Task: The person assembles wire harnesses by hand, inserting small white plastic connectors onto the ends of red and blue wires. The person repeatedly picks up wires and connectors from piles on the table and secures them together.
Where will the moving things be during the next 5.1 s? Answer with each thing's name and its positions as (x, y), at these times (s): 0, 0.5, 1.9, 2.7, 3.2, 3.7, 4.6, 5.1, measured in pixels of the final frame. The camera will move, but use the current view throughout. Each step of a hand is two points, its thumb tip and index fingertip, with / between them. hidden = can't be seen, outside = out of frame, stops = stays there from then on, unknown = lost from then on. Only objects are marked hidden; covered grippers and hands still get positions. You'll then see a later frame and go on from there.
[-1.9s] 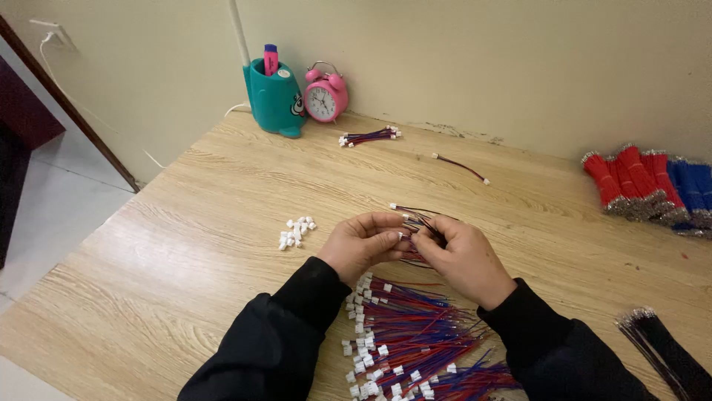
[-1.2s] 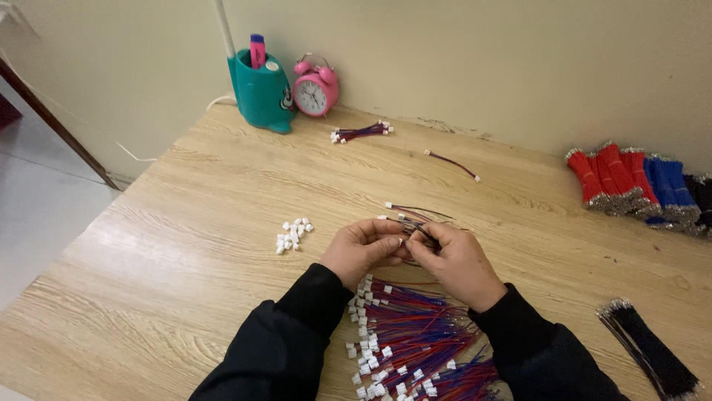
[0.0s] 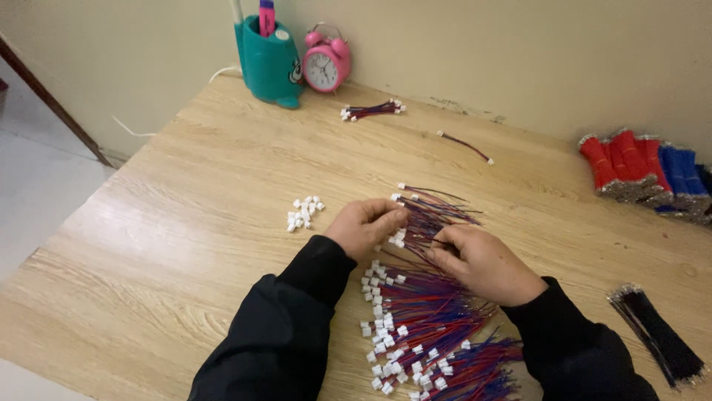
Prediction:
small bunch of black wires: (443, 245) (440, 235) (457, 223) stops
red and blue wire harness with white connector: (418, 253) (423, 253) (427, 228) (427, 230) (425, 235) (427, 233) stops
left hand: (402, 214)/(407, 213) (410, 239)/(413, 232) (412, 224)/(419, 211) (414, 230)/(418, 216) (417, 224)/(419, 223) (418, 222)/(418, 226) (415, 227)/(414, 215) (416, 223)/(413, 212)
right hand: (429, 251)/(434, 249) (439, 238)/(432, 243) (440, 225)/(435, 226) (442, 226)/(440, 228) (438, 231)/(434, 229) stops

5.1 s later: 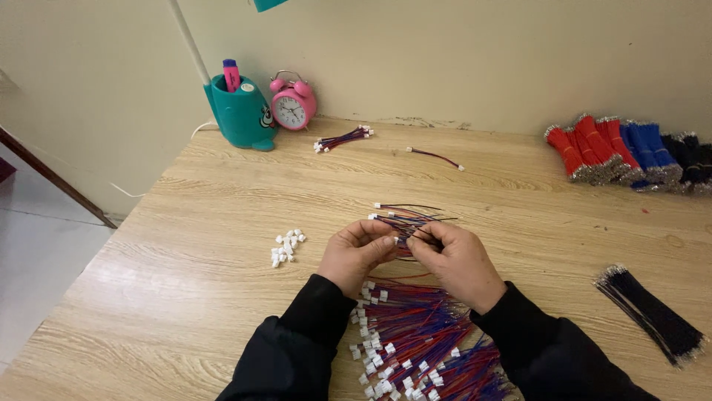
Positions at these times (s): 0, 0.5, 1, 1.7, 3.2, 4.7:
small bunch of black wires: (431, 238) (426, 236) (406, 246) (405, 244) (420, 235) (416, 237)
red and blue wire harness with white connector: hidden hidden (392, 277) (393, 278) (394, 241) (396, 242)
left hand: (394, 239)/(390, 229) (395, 241)/(390, 231) (386, 236)/(388, 222) (364, 274)/(367, 268) (380, 241)/(387, 232) (383, 243)/(388, 234)
right hand: (412, 242)/(411, 244) (412, 236)/(410, 243) (399, 252)/(399, 250) (403, 251)/(393, 248) (404, 243)/(405, 242) (398, 245)/(402, 246)

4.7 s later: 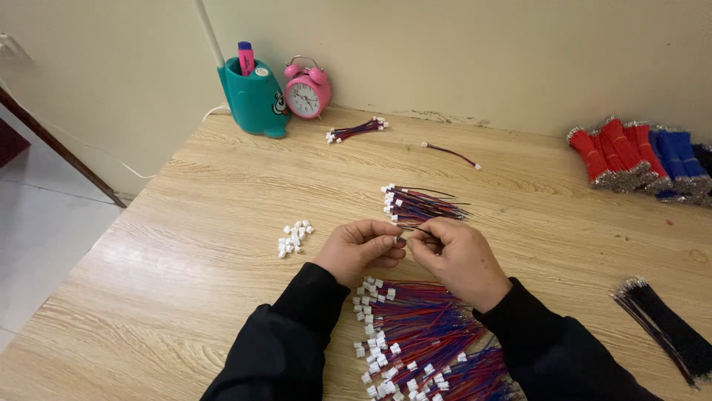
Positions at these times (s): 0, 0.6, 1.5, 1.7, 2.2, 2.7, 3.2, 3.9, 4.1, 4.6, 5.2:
small bunch of black wires: (429, 236) (421, 227) (427, 241) (424, 237) (426, 232) (432, 229) (435, 231) (435, 235) (431, 236) (431, 237) (406, 240)
red and blue wire harness with white connector: hidden hidden (416, 259) (415, 262) (421, 257) (420, 253) (411, 240) (411, 242) (411, 242) (412, 244) (408, 230)
right hand: (410, 243)/(414, 244) (414, 224)/(413, 222) (420, 254)/(428, 258) (417, 248)/(417, 256) (419, 243)/(411, 241) (419, 234)/(416, 238) (417, 239)/(418, 242) (414, 241)/(421, 245) (415, 240)/(421, 245) (413, 242)/(420, 245) (408, 259)/(410, 260)

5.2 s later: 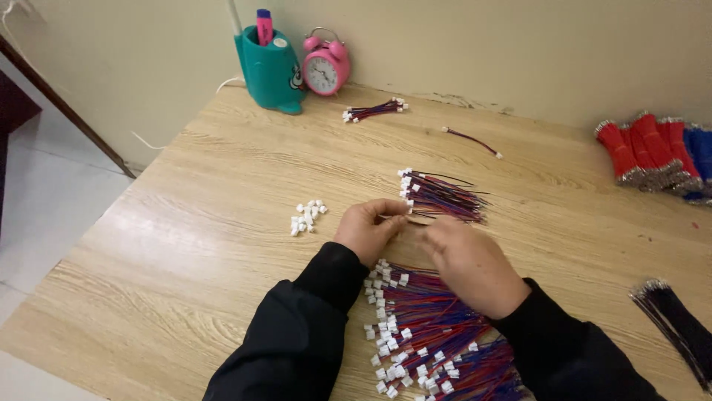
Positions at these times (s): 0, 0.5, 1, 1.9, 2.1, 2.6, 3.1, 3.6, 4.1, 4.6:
red and blue wire harness with white connector: hidden (418, 250) (433, 264) (418, 232) (417, 231) (427, 233) (427, 232) (424, 232) (430, 242) (441, 240)
left hand: (404, 220)/(407, 209) (403, 210)/(409, 209) (413, 243)/(415, 236) (400, 215)/(409, 206) (400, 214)/(407, 211) (407, 225)/(411, 217) (407, 226)/(411, 219) (409, 225)/(413, 217) (409, 226)/(411, 218) (396, 217)/(398, 213)
right hand: (423, 245)/(425, 246) (427, 249)/(435, 248) (436, 225)/(434, 234) (426, 231)/(422, 231) (427, 230)/(421, 230) (435, 225)/(437, 226) (435, 227)/(436, 228) (427, 229)/(432, 233) (444, 229)/(443, 223) (650, 323)/(679, 322)

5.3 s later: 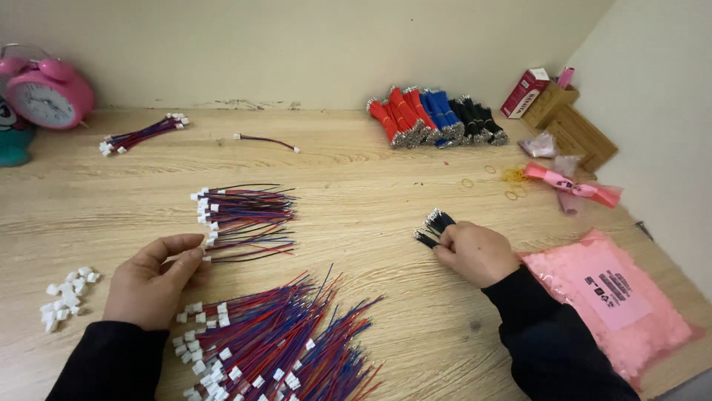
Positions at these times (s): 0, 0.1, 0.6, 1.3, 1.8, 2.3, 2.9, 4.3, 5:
thick bunch of black wires: (439, 225) (439, 224) (450, 217) (291, 226) (231, 252) (237, 251) (241, 246) (236, 243) (282, 179)
red and blue wire harness with white connector: hidden hidden hidden (265, 280) (237, 297) (232, 282) (233, 277) (219, 263) (247, 258)
left hand: (199, 251)/(202, 241) (197, 252)/(202, 241) (197, 251)/(198, 242) (220, 293)/(223, 286) (206, 307)/(206, 291) (202, 286)/(208, 273) (212, 262)/(214, 261) (210, 261)/(211, 245) (205, 250)/(203, 237)
right hand: (440, 249)/(448, 253) (438, 248)/(447, 248) (460, 224)/(448, 213) (288, 238)/(299, 246) (232, 259)/(234, 270) (231, 263)/(231, 269) (224, 265)/(224, 258) (218, 257)/(225, 255) (264, 184)/(269, 196)

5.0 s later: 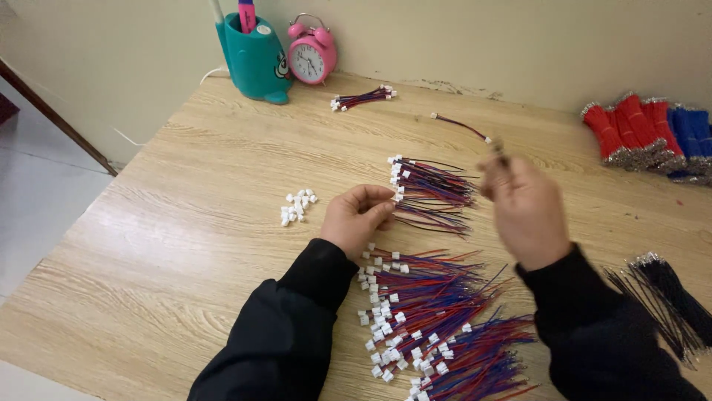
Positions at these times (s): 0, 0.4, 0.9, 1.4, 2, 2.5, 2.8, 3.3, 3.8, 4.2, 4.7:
thick bunch of black wires: (503, 160) (417, 251) (438, 223) (427, 209) (431, 206) (441, 204) (440, 205) (437, 208) (432, 209) (431, 210) (433, 197)
red and blue wire harness with white connector: (421, 257) (410, 258) (426, 241) (428, 239) (432, 240) (431, 238) (424, 232) (420, 230) (413, 222) (412, 223) (423, 226)
left hand: (392, 206)/(392, 194) (396, 212)/(396, 194) (418, 242)/(419, 219) (409, 219)/(409, 211) (409, 219)/(409, 214) (404, 214)/(408, 213) (398, 207)/(405, 210) (400, 208)/(406, 210) (401, 208)/(405, 211) (406, 209)/(410, 212) (395, 207)/(401, 199)
right hand: (486, 161)/(479, 174) (418, 266)/(426, 261) (416, 236)/(418, 233) (425, 215)/(418, 221) (432, 215)/(426, 218) (421, 213)/(419, 213) (420, 216)/(422, 215) (420, 215)/(422, 216) (418, 215)/(419, 219) (417, 216)/(416, 216) (432, 203)/(434, 212)

